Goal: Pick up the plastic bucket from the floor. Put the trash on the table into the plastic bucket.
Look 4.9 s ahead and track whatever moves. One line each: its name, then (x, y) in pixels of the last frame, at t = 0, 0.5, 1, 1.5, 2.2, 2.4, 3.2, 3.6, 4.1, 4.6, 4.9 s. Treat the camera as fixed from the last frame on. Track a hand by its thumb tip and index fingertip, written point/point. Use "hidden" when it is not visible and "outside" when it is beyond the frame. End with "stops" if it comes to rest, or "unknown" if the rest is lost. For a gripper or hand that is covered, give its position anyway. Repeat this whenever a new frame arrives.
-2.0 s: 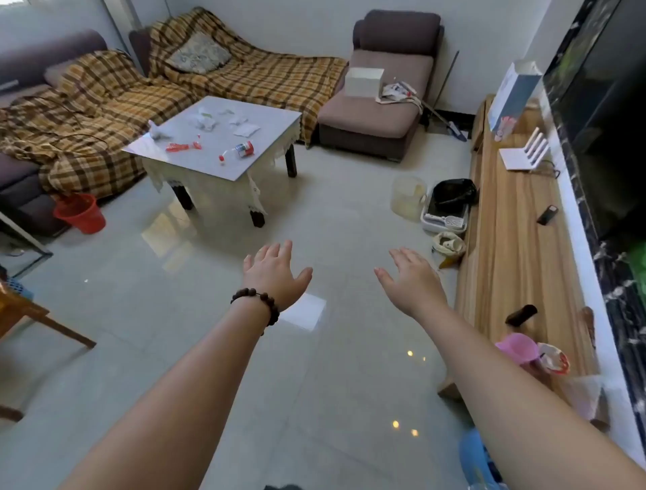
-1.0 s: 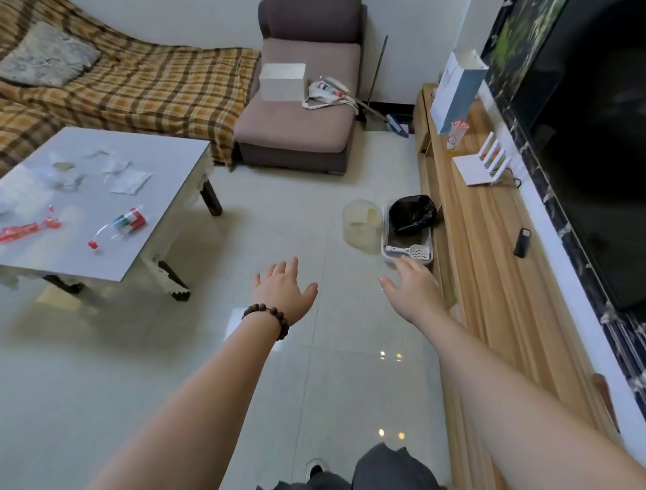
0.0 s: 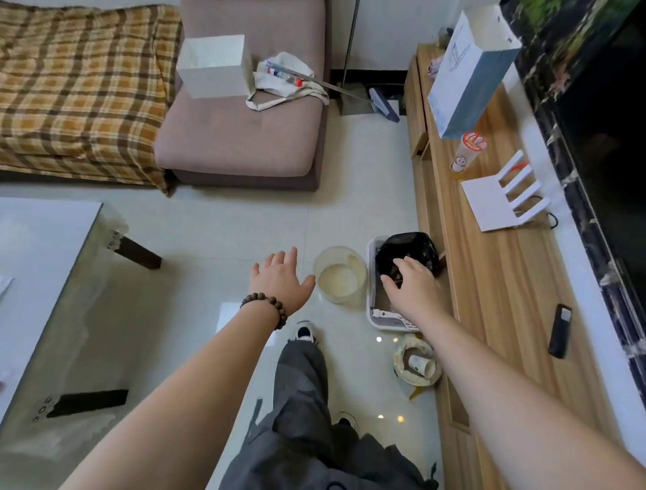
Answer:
translucent plastic bucket: (339, 274) (339, 274) (339, 274) (339, 278) (322, 193) (309, 170) (125, 293) outside outside outside outside
left hand: (310, 272)/(292, 245) (313, 205)/(303, 193) (321, 245)/(312, 239) (317, 266)/(312, 263) (278, 186)/(280, 188) (261, 167)/(261, 163) (55, 344)/(55, 354) outside outside outside outside
right hand: (386, 275)/(395, 260) (369, 206)/(381, 201) (363, 249)/(369, 244) (363, 271)/(363, 262) (360, 171)/(347, 159) (348, 142)/(336, 129) (128, 230)/(111, 235) outside outside outside outside

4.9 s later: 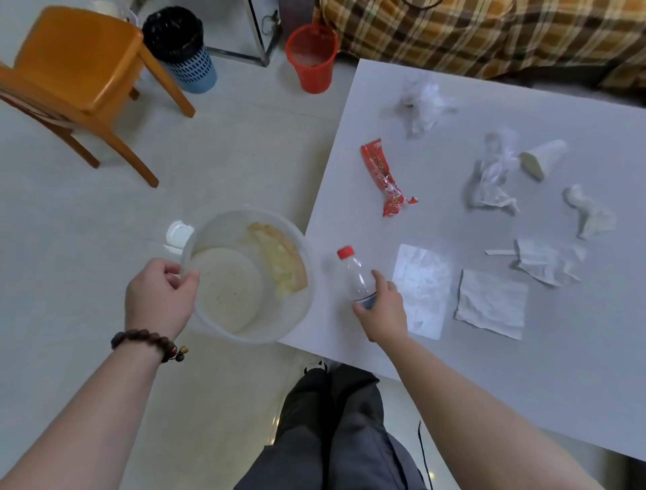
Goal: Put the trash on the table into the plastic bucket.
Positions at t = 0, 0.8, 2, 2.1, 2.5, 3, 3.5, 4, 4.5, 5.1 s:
translucent plastic bucket: (247, 276) (316, 277) (430, 248) (436, 244) (470, 221) (511, 199) (492, 196) (506, 196) (532, 199) (464, 196)
plastic bottle with red cap: (360, 282) (317, 254) (416, 247) (421, 245) (446, 221) (483, 206) (472, 200) (482, 203) (465, 201) (444, 198)
flat white tissue: (492, 303) (492, 303) (481, 297) (483, 293) (545, 186) (495, 240) (487, 223) (499, 224) hidden hidden
wrinkled white tissue sheet: (548, 263) (548, 263) (548, 263) (548, 263) (548, 263) (548, 263) (534, 259) (565, 235) (516, 197) (469, 217)
left hand: (194, 269)/(182, 272) (269, 230)/(250, 230) (410, 223)/(377, 230) (424, 220)/(388, 230) (436, 201)/(414, 209) (478, 175)/(453, 182) (478, 169)/(445, 179) (497, 176)/(462, 184) (489, 174)/(472, 180) (445, 171)/(407, 180)
right hand: (357, 303)/(373, 271) (308, 269)/(315, 215) (509, 305)/(496, 294) (509, 296)/(502, 296) (567, 214)/(564, 210) (562, 208)/(567, 184) (541, 277)/(552, 256) (584, 248)/(579, 241) (536, 224)/(540, 181) (515, 257)/(509, 250)

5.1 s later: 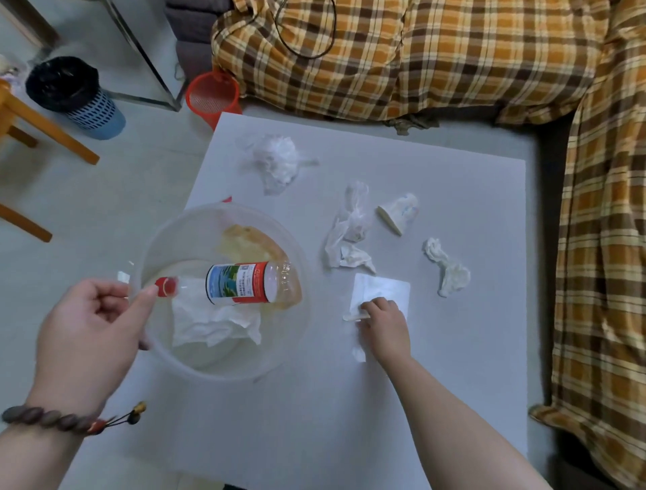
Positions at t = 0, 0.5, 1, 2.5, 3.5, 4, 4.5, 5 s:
translucent plastic bucket: (224, 291) (221, 302) (210, 322) outside (170, 36) (220, 40) (187, 6) outside
plastic bottle with red cap: (232, 283) (232, 293) (201, 317) outside (176, 39) (227, 49) (188, 1) outside
wrinkled white tissue sheet: (217, 321) (219, 331) (194, 369) outside (144, 49) (194, 56) (161, 13) outside
small white paper strip: (353, 317) (346, 310) (198, 319) hidden hidden hidden hidden hidden
red snack wrapper: (227, 200) (227, 200) (227, 200) (227, 200) (220, 212) (239, 198) outside (219, 2)
left hand: (138, 283)/(122, 286) (129, 295)/(114, 297) (133, 315)/(114, 325) outside outside outside outside outside
right hand: (367, 325)/(363, 316) (363, 314)/(360, 318) (221, 322)/(228, 324) (53, 314)/(86, 297) (205, 231)/(233, 220) (225, 214)/(235, 213) outside outside

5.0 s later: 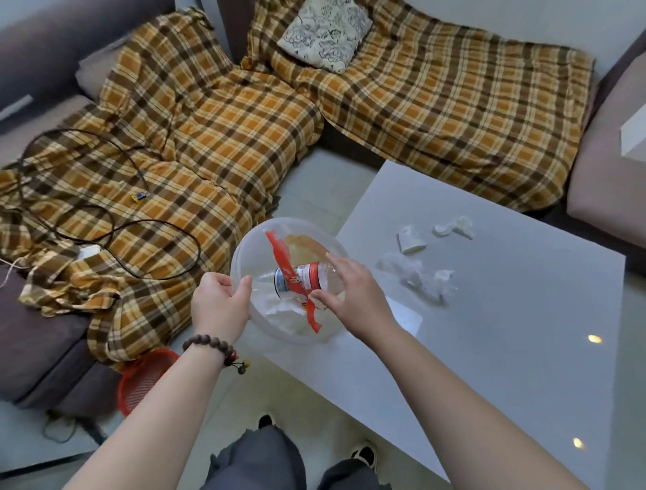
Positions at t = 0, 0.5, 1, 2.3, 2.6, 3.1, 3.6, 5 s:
translucent plastic bucket: (291, 280) (259, 224) (272, 234) (274, 193) (283, 170) (315, 129) (372, 130) (449, 136)
plastic bottle with red cap: (297, 280) (264, 225) (277, 233) (278, 191) (287, 169) (320, 131) (377, 133) (453, 142)
wrinkled white tissue sheet: (285, 311) (241, 241) (256, 243) hidden hidden hidden hidden hidden
red snack wrapper: (294, 281) (260, 225) (274, 232) (272, 194) (282, 169) (314, 130) (372, 130) (448, 135)
wadded white plastic bag: (347, 312) (347, 312) (334, 306) (256, 210) (265, 180) (296, 134) (354, 132) (426, 135)
clear crumpled plastic bag: (406, 271) (406, 271) (406, 271) (406, 271) (406, 271) (406, 271) (406, 271) (430, 175)
left hand: (245, 272)/(232, 281) (230, 208)/(217, 212) (249, 215)/(238, 218) (241, 173)/(233, 179) (255, 147)/(249, 155) (300, 105)/(293, 108) (365, 100)/(357, 106) (446, 107)/(437, 109)
right hand: (313, 288)/(328, 252) (327, 307)/(355, 294) (331, 315)/(341, 307) (307, 223)/(336, 206) (330, 244)/(362, 237) (335, 225)/(364, 233) (375, 245)/(401, 258) (448, 159)/(468, 166)

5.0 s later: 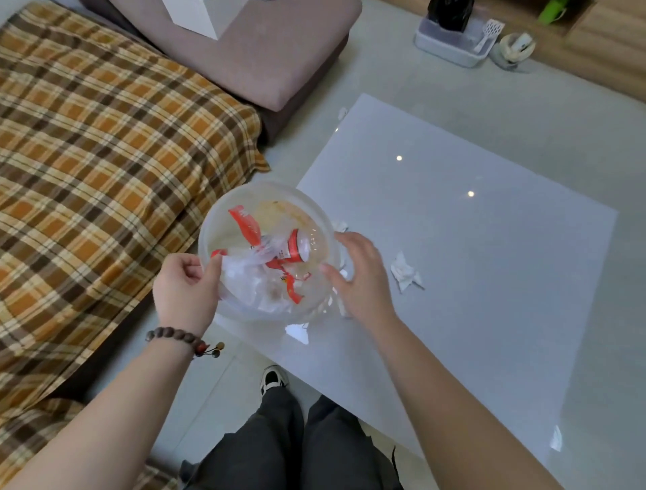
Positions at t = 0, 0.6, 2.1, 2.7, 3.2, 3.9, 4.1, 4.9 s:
translucent plastic bucket: (268, 252) (259, 247) (229, 271) (252, 275) (219, 273) (201, 280) (197, 277) (157, 271)
plastic bottle with red cap: (283, 248) (271, 244) (244, 263) (236, 262) (230, 261) (209, 271) (200, 271) (168, 256)
red snack wrapper: (264, 253) (257, 245) (223, 269) (258, 294) (209, 272) (190, 283) (190, 281) (148, 280)
wadded white plastic bag: (256, 288) (248, 279) (218, 304) (232, 308) (204, 305) (189, 314) (190, 312) (155, 312)
clear crumpled plastic bag: (254, 259) (238, 256) (226, 275) (230, 281) (233, 287) (224, 292) (230, 283) (205, 256)
small crumpled white tissue: (406, 273) (397, 274) (270, 284) (263, 282) (256, 281) (239, 283) (234, 281) (211, 271)
white paper cup: (355, 301) (355, 301) (343, 291) (232, 248) (209, 238) (184, 249) (181, 243) (124, 236)
twisted white tissue: (340, 227) (340, 227) (340, 227) (340, 227) (340, 227) (293, 228) (214, 227) (113, 282)
left hand: (216, 249)/(205, 261) (213, 242)/(200, 256) (171, 273)/(163, 284) (198, 278)/(185, 286) (164, 281)/(154, 288) (142, 297)/(135, 307) (141, 291)/(133, 304) (77, 301)/(81, 318)
right hand: (320, 264)/(333, 236) (404, 282)/(400, 272) (345, 304)/(351, 280) (222, 266)/(238, 220) (315, 246)/(325, 218) (284, 229)/(281, 213) (199, 234)/(192, 213) (233, 244)/(251, 236)

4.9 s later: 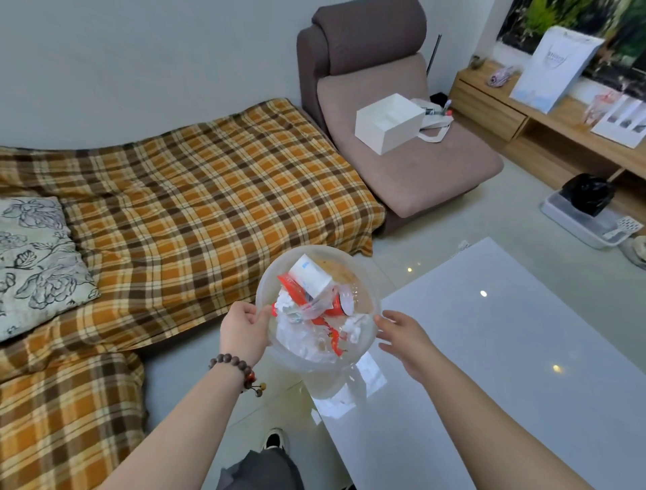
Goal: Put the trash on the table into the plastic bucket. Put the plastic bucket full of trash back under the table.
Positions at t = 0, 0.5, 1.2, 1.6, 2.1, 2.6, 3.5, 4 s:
translucent plastic bucket: (318, 308) (283, 246) (310, 185) (397, 168) (491, 147) (550, 172) (619, 238) (608, 249)
plastic bottle with red cap: (330, 302) (296, 241) (320, 185) (407, 169) (502, 149) (560, 178) (614, 243) (598, 247)
red snack wrapper: (310, 311) (278, 249) (306, 186) (393, 168) (487, 146) (547, 169) (623, 237) (613, 251)
wadded white plastic bag: (303, 336) (268, 267) (291, 195) (378, 175) (473, 150) (532, 165) (619, 224) (625, 245)
clear crumpled plastic bag: (317, 306) (281, 244) (305, 185) (393, 167) (485, 145) (547, 169) (622, 237) (616, 252)
small crumpled white tissue: (352, 327) (309, 262) (324, 203) (409, 186) (500, 164) (547, 184) (595, 229) (595, 231)
white paper cup: (311, 276) (281, 222) (316, 168) (403, 153) (501, 134) (567, 168) (638, 253) (609, 264)
twisted white tissue: (286, 301) (263, 243) (294, 180) (379, 161) (472, 140) (543, 164) (638, 247) (624, 274)
left hand: (266, 303)/(261, 315) (242, 237)/(236, 245) (282, 170)/(279, 173) (372, 151)/(367, 154) (466, 131)/(460, 134) (538, 152)/(532, 153) outside outside
right hand: (373, 315)/(380, 314) (321, 267)/(331, 265) (334, 210)/(340, 211) (420, 194)/(424, 198) (508, 174)/(510, 164) (551, 191)/(553, 192) (584, 234)/(586, 237) (580, 226)/(572, 232)

